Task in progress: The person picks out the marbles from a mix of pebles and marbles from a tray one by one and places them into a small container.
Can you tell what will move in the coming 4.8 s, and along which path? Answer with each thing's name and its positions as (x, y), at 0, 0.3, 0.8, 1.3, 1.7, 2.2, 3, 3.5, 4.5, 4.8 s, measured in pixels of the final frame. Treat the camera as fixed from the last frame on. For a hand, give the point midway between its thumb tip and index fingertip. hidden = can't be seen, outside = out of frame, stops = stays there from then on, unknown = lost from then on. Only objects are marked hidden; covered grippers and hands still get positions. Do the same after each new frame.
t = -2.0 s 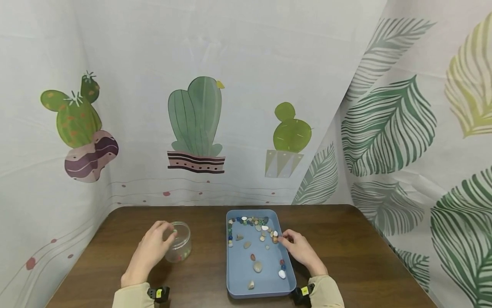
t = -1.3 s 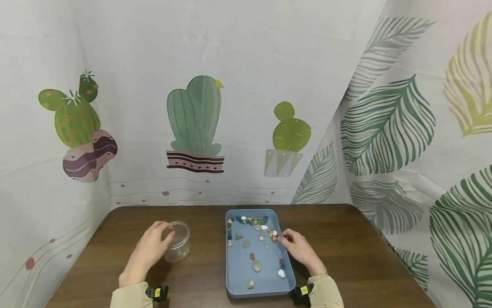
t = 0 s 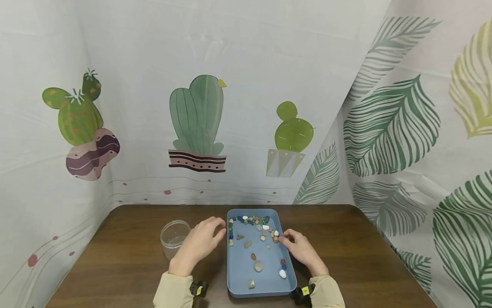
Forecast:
blue glass marble: (231, 237) (231, 237) hidden hidden hidden (232, 229) (223, 216) (202, 210) (166, 221) (168, 225)
left hand: (227, 231) (231, 231) (233, 234) (233, 239) (235, 238) (235, 232) (225, 218) (204, 213) (168, 224) (169, 228)

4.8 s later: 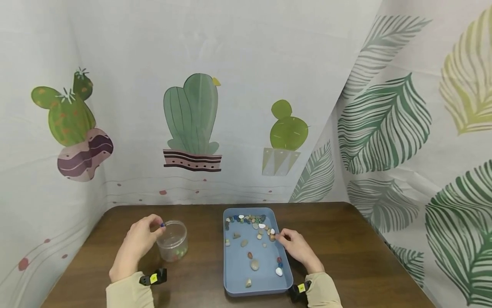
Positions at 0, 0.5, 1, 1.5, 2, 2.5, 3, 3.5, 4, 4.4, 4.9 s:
left hand: (165, 229) (168, 234) (169, 235) (169, 227) (182, 213) (202, 216) (219, 221) (226, 224) (230, 228) stops

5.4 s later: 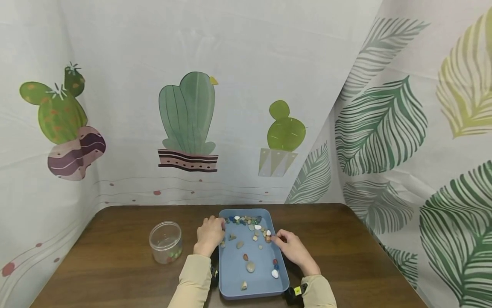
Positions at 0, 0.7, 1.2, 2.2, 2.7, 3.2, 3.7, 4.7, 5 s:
dark glass marble: hidden (222, 218) (223, 214) (196, 224) (172, 225) (165, 229) hidden hidden hidden
left hand: (226, 232) (227, 221) (227, 217) (198, 227) (174, 227) (167, 231) (166, 236) (166, 228) (168, 224)

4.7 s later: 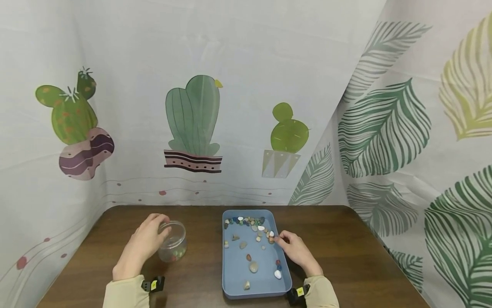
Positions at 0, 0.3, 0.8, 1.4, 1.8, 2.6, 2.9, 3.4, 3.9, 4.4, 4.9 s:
green glass marble: (226, 226) (226, 226) (226, 226) (226, 226) hidden hidden hidden hidden hidden (216, 221) (211, 219)
left hand: (171, 227) (173, 223) (201, 224) (222, 231) (228, 229) (229, 223) (228, 222) (229, 224) (230, 223) (221, 222) (214, 221)

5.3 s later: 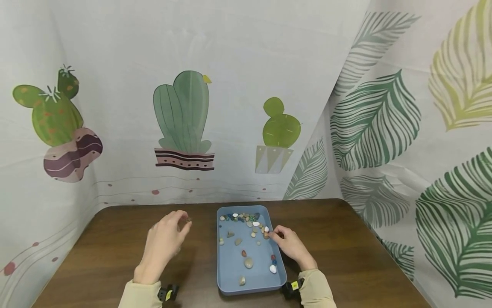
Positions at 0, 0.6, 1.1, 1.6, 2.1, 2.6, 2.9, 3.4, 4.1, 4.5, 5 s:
green glass marble: (188, 220) (165, 223) (164, 230) hidden hidden hidden hidden hidden hidden hidden hidden
left hand: (190, 223) (166, 226) (165, 234) (166, 233) (164, 230) (180, 224) (200, 229) (221, 227) (228, 220) stops

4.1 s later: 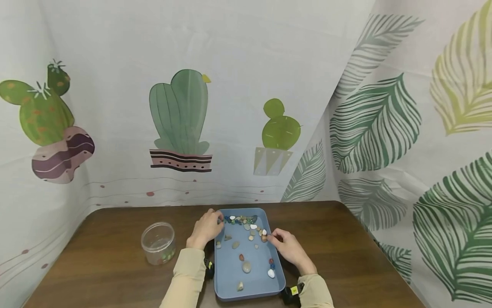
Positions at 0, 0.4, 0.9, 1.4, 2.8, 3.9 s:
dark teal glass marble: hidden hidden hidden (220, 215) (166, 222) (156, 231)
left hand: (225, 223) (227, 223) (228, 224) (224, 220) (167, 226) (158, 235)

